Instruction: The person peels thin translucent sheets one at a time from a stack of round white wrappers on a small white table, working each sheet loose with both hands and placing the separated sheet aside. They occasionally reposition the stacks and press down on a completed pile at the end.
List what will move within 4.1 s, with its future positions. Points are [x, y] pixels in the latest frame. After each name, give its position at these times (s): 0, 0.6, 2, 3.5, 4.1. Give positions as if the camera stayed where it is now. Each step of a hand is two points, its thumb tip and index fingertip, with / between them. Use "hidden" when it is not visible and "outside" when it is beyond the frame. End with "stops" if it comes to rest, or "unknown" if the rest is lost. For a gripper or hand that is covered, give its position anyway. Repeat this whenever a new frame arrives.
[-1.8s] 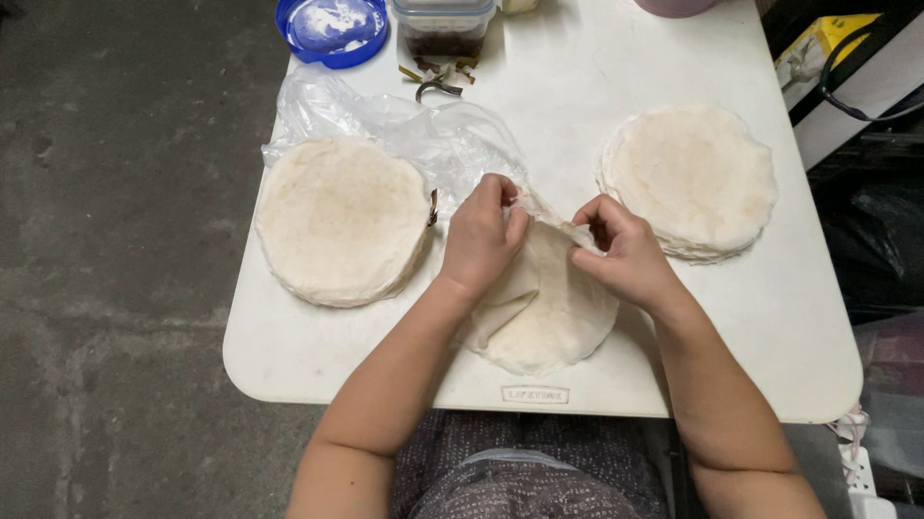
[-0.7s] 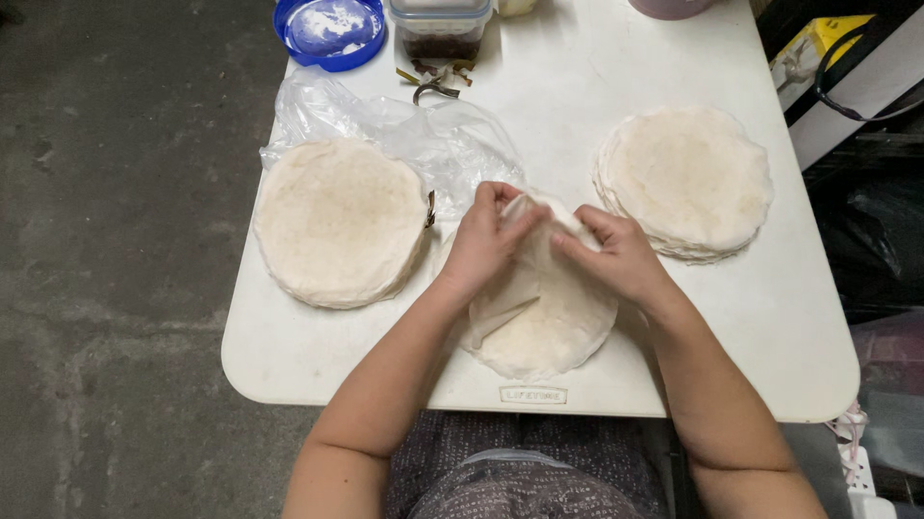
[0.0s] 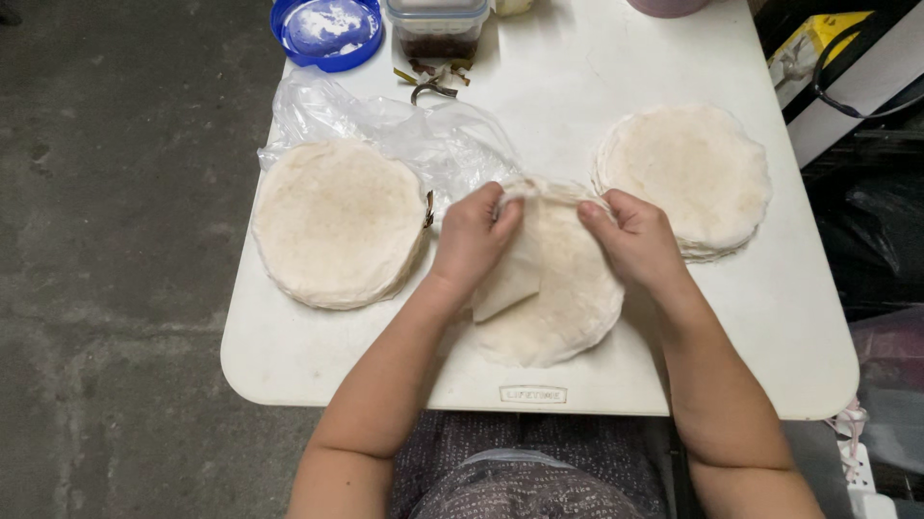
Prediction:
thin translucent round wrapper sheet: [531, 259] [524, 271] [535, 274] [534, 289] [529, 301]
thin stack of round white wrappers: [546, 278] [530, 288] [538, 288] [536, 303] [533, 316]
left hand: [517, 202]/[503, 207] [546, 212]/[533, 218] [556, 242]/[539, 234] [523, 206]/[510, 217] [512, 229]/[521, 211]
right hand: [581, 208]/[585, 228] [563, 228]/[578, 213] [575, 230]/[571, 203] [558, 214]/[555, 208] [542, 256]/[559, 234]

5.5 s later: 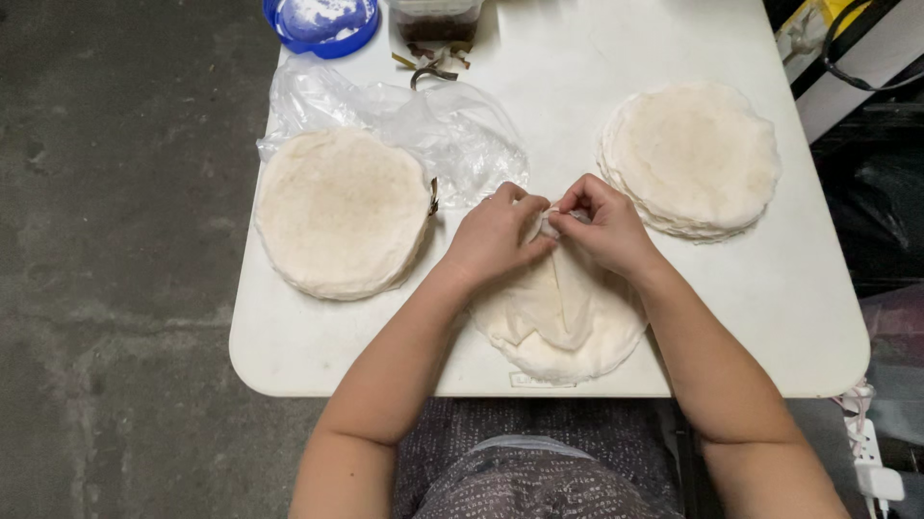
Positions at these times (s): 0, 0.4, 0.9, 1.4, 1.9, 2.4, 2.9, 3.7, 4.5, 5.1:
thin translucent round wrapper sheet: [549, 288] [543, 288] [546, 295] [542, 283] [539, 279] [541, 280] [537, 273] [645, 269] [701, 228] [673, 155]
thin stack of round white wrappers: [557, 301] [555, 301] [556, 305] [553, 276] [551, 270] [553, 259] [547, 252] [528, 257] stops
left hand: [547, 244]/[544, 208] [524, 224]/[535, 208] [519, 221]/[532, 218] [518, 204]/[527, 201] [513, 202]/[524, 197] [509, 193]/[520, 188] [503, 185]/[513, 182] [619, 319]/[605, 184] [668, 185]/[670, 189] [669, 61]/[653, 72]
right hand: [553, 217]/[566, 212] [544, 228]/[549, 211] [539, 240]/[544, 237] [545, 243]/[556, 235] [534, 243]/[547, 235] [557, 256]/[548, 241] [566, 246]/[548, 225] [665, 216]/[654, 192] [781, 151]/[780, 154] [732, 113]/[777, 83]

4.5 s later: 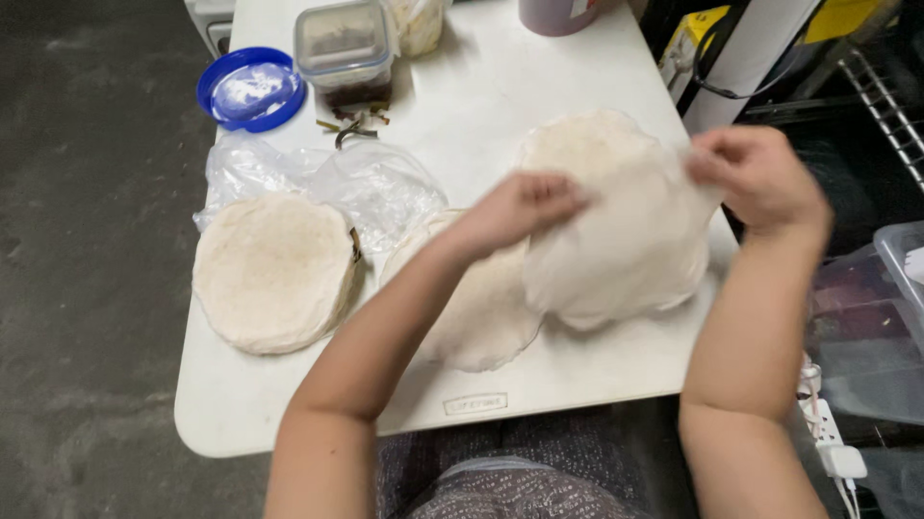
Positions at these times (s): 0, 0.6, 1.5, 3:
thin translucent round wrapper sheet: [621, 238] [592, 175] stops
left hand: [580, 204]/[587, 206] [570, 94]/[560, 104] [560, 111]/[544, 118] [627, 158]/[596, 109]
right hand: [676, 160]/[677, 162] [635, 131]/[668, 100] [573, 153]/[605, 95] [550, 204]/[570, 135]

